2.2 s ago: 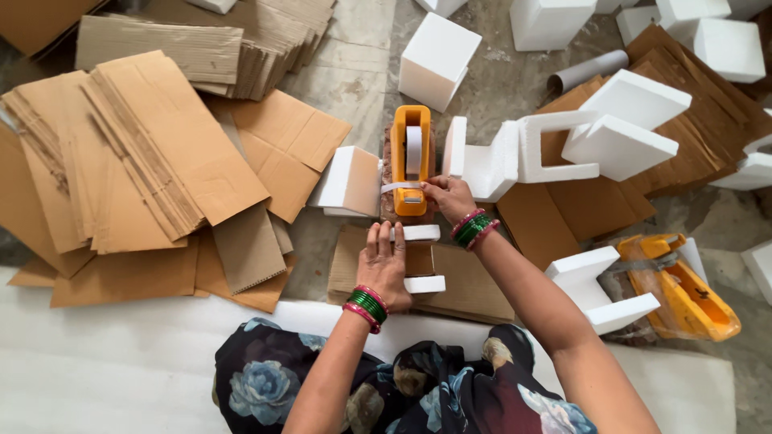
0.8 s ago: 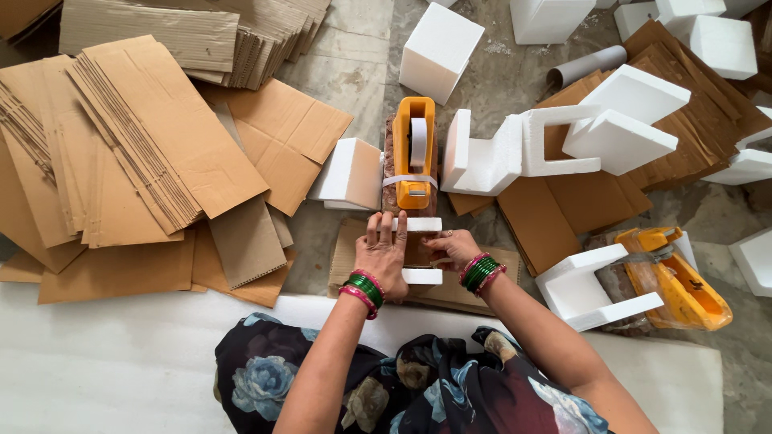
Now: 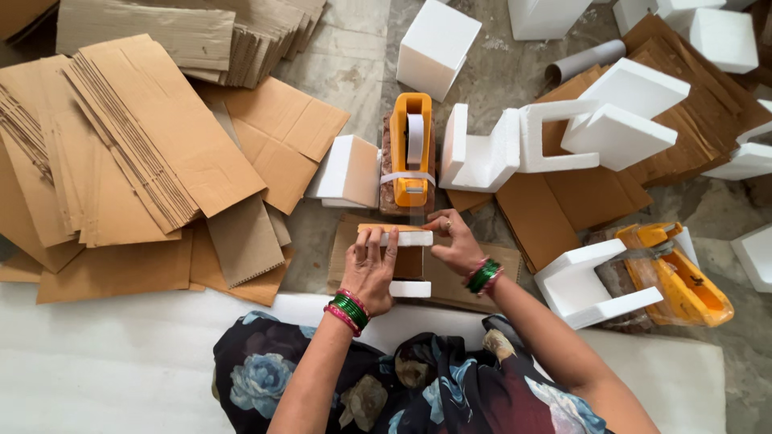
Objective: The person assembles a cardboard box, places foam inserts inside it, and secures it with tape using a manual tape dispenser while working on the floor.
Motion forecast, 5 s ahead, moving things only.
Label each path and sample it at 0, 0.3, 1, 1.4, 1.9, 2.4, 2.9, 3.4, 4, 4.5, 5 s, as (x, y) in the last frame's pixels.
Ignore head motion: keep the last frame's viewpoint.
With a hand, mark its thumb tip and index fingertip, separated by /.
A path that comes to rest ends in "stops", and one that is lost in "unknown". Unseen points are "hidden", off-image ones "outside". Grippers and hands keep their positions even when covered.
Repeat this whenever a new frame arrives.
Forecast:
U-shaped white foam insert with cardboard lining: (397, 259) (399, 260) (407, 267) (428, 253) (425, 252) (425, 247) (427, 244) (430, 242) (429, 244) (432, 255) (431, 254)
left hand: (383, 286)/(392, 227) (388, 287)/(395, 227) (392, 291)/(405, 235) (427, 280)/(423, 217) (428, 289)/(416, 216) (427, 269)/(421, 200) (419, 169)/(416, 176) (412, 237)/(409, 238) (408, 229)/(396, 207) (420, 229)/(403, 218) (410, 208)/(404, 207)
right hand: (432, 243)/(427, 231) (424, 199)/(423, 200) (431, 213)/(432, 206) (410, 272)/(435, 216) (421, 298)/(425, 225) (444, 280)/(422, 218) (446, 275)/(420, 215) (447, 278)/(434, 212) (450, 270)/(431, 215) (451, 278)/(433, 225) (450, 280)/(427, 228)

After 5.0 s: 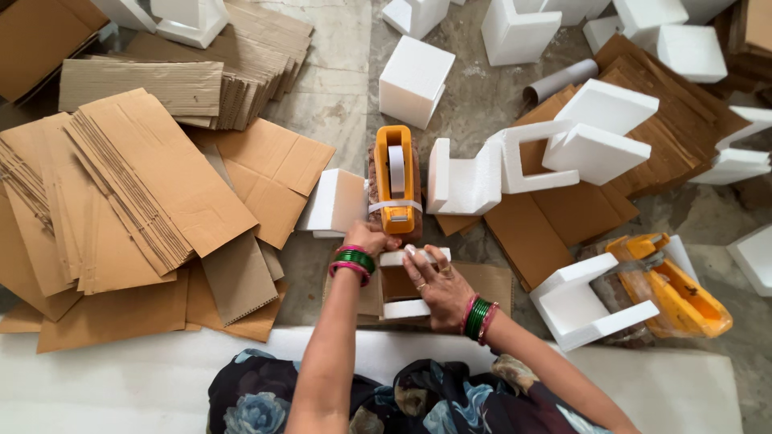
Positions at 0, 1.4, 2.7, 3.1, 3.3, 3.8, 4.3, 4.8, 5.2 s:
U-shaped white foam insert with cardboard lining: (414, 283) (389, 302) (387, 286) (385, 283) (387, 280) (387, 281) (386, 293) (389, 304) (408, 286)
left hand: (393, 238)/(389, 237) (374, 292)/(384, 246) (382, 256)/(389, 245) (380, 254)/(385, 245) (381, 255)/(386, 243) (378, 256)/(388, 245) (378, 266)/(387, 253) (385, 279)/(393, 263) (402, 259)/(407, 248)
right hand: (435, 308)/(408, 258) (448, 290)/(449, 267) (415, 204)/(418, 201) (406, 226)/(411, 226) (412, 272)/(414, 272) (414, 268)/(422, 261) (401, 231)/(400, 234) (407, 262)/(413, 253) (432, 268)/(419, 239)

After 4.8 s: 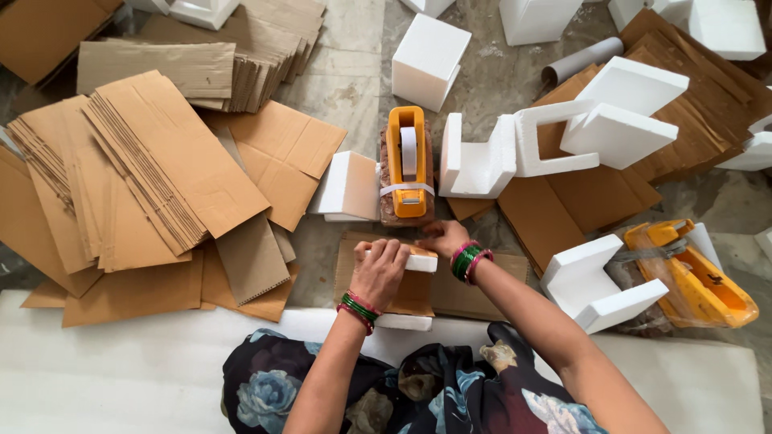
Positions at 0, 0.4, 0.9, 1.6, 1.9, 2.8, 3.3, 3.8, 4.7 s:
U-shaped white foam insert with cardboard lining: (399, 286) (418, 267) (425, 261) (423, 260) (422, 260) (422, 275) (420, 275) (423, 276) (410, 261)
left hand: (395, 260)/(403, 245) (412, 240)/(417, 229) (410, 187)/(396, 185) (410, 254)/(407, 253) (400, 253)/(401, 249) (407, 219)/(397, 226) (405, 229)/(402, 228) (355, 263)/(359, 272) (393, 285)/(365, 242)
right hand: (418, 242)/(424, 233) (443, 249)/(430, 219) (450, 241)/(434, 221) (450, 242)/(434, 222) (450, 241)/(434, 221) (443, 250)/(432, 233) (444, 252)/(432, 234) (450, 252)/(438, 234) (420, 258)/(442, 215)

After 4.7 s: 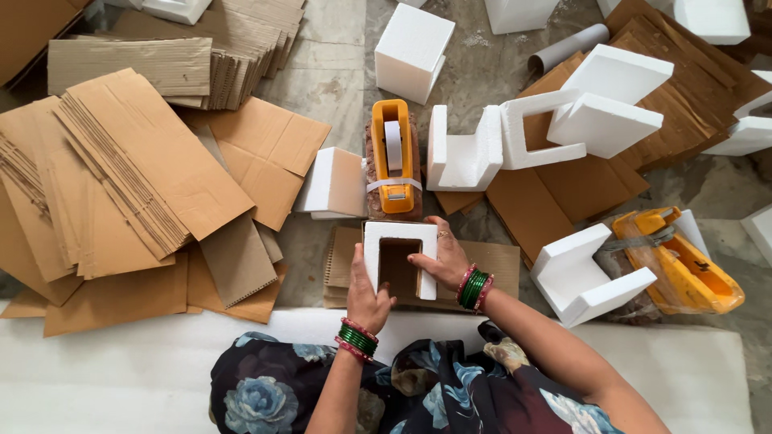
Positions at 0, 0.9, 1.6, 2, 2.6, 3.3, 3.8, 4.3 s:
U-shaped white foam insert with cardboard lining: (399, 260) (399, 259) (395, 257) (393, 257) (393, 253) stops
left hand: (382, 285)/(354, 241) (392, 198)/(375, 189) (399, 234)/(395, 228) (399, 251)/(393, 243) (403, 255)/(397, 248) (402, 255)/(397, 248) (393, 232)/(400, 228) (399, 250)/(403, 245)
right hand: (409, 257)/(431, 214) (410, 246)/(421, 215) (409, 243)/(419, 212) (409, 243)/(418, 214) (408, 238)/(418, 210) (410, 234)/(421, 205) (410, 232)/(419, 205) (414, 229)/(417, 206)

